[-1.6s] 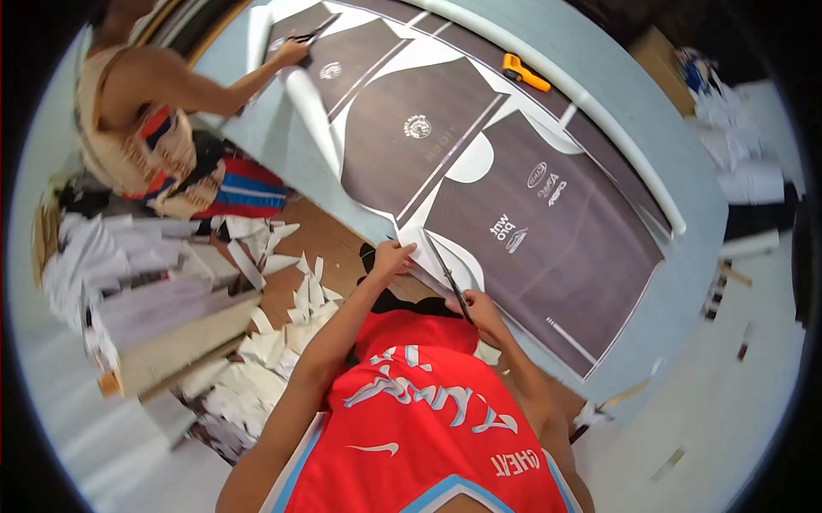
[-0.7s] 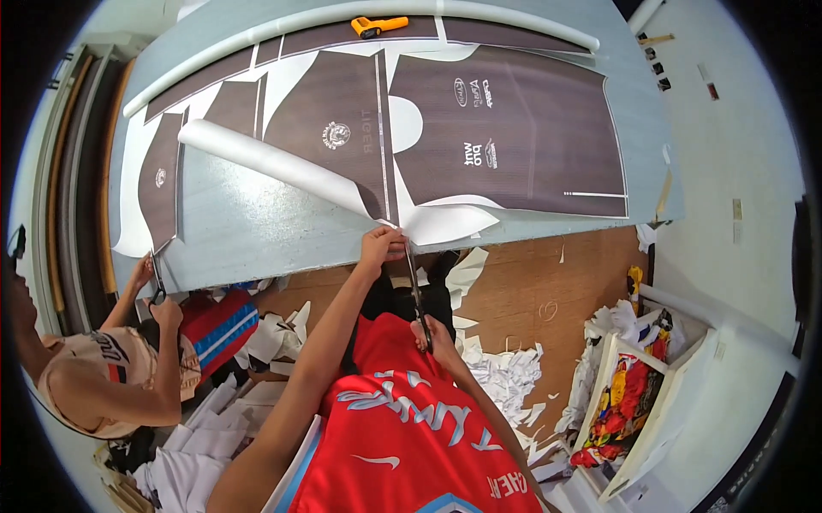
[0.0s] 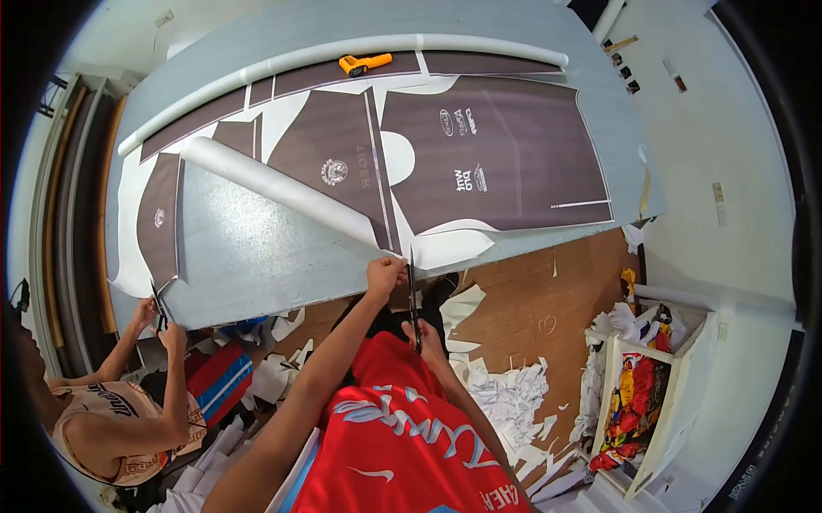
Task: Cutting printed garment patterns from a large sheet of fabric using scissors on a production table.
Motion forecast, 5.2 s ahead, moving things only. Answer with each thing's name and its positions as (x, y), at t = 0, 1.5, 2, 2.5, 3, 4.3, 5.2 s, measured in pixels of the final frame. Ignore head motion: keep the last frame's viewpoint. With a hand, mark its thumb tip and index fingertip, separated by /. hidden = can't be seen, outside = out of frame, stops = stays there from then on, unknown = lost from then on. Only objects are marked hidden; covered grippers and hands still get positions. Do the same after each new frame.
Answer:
black scissors: (414, 303) (479, 332) (452, 294) (452, 283) (452, 282) (428, 277) (424, 270)
white sheet offcut: (450, 246) (451, 248) (452, 256) (457, 259) (455, 276) (471, 295) (471, 295)
left hand: (403, 258)/(403, 265) (438, 282)/(430, 249) (421, 279)/(429, 253) (424, 277)/(428, 256) (426, 296)/(433, 275) (396, 265)/(397, 257) (398, 259)/(402, 252)
right hand: (403, 324)/(412, 333) (468, 356)/(473, 359) (448, 321)/(466, 326) (443, 308)/(467, 316) (443, 303)/(465, 313) (422, 292)/(436, 299) (422, 282)/(430, 294)

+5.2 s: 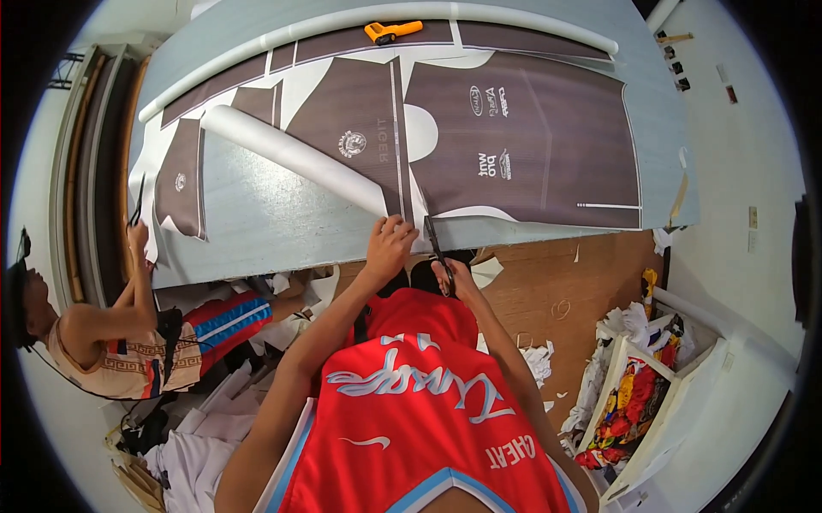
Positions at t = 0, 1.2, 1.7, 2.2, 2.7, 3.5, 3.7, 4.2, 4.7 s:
black scissors: (437, 250) (435, 254) (434, 255) (433, 253) (429, 245) (415, 233) (415, 226) (410, 218) (408, 189)
left hand: (410, 239)/(415, 232) (409, 243)/(412, 239) (406, 250)/(410, 243) (404, 252)/(409, 244) (407, 252)/(407, 244) (404, 261)/(405, 255) (403, 260)/(405, 254) (402, 265)/(405, 255) (401, 272)/(406, 259)
right hand: (432, 263)/(440, 274) (432, 262)/(434, 271) (427, 267)/(435, 275) (423, 264)/(434, 273) (414, 245)/(425, 256) (402, 224)/(407, 239) (402, 220)/(405, 234) (398, 212)/(404, 227) (394, 188)/(406, 209)

